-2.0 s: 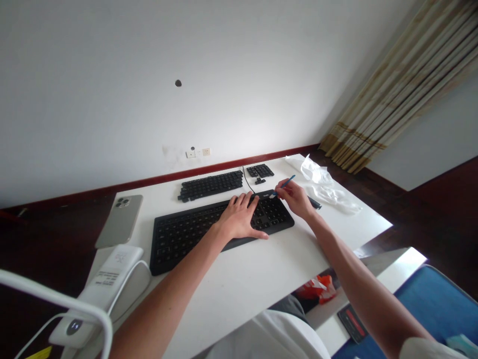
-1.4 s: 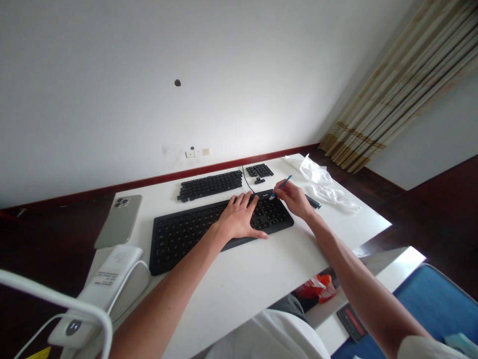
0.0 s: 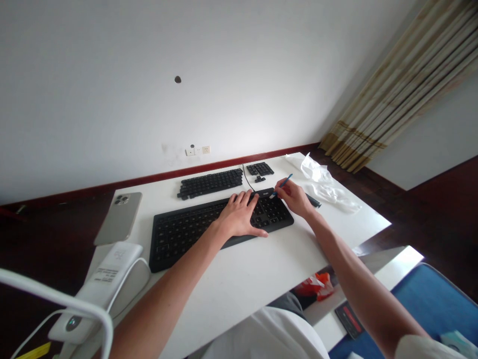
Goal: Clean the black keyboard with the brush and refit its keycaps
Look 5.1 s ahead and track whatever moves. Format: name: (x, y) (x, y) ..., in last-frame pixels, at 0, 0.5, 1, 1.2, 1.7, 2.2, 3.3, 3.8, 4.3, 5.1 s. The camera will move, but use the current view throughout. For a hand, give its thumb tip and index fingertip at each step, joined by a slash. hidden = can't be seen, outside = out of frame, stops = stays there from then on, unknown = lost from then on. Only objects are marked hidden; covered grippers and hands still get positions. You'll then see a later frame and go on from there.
small blue cleaning brush: (282, 185) (281, 186) (283, 187) (284, 186) (278, 193) (276, 195) (282, 185) stops
left hand: (270, 237)/(257, 194) (270, 237)/(257, 194) (269, 237)/(258, 195) (269, 237)/(257, 194) (267, 212)/(262, 196) (263, 204)/(260, 207) (270, 222)/(259, 194) stops
right hand: (276, 188)/(277, 189) (275, 190)/(276, 190) (276, 191)/(277, 192) (276, 189)/(277, 190) (274, 199)/(271, 197) (272, 201)/(270, 198) (277, 188)/(279, 187) (275, 190)/(279, 189) stops

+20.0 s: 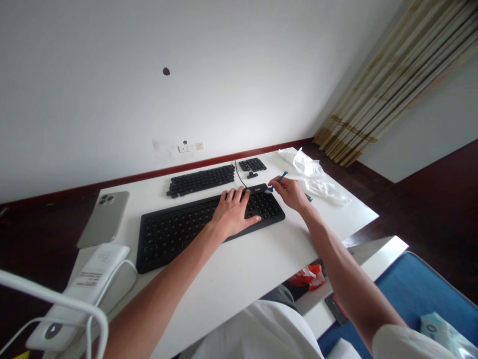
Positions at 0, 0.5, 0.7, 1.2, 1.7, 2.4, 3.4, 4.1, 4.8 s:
right hand: (271, 181)/(270, 187) (276, 178)/(270, 189) (273, 181)/(268, 186) (269, 184)/(270, 190) stops

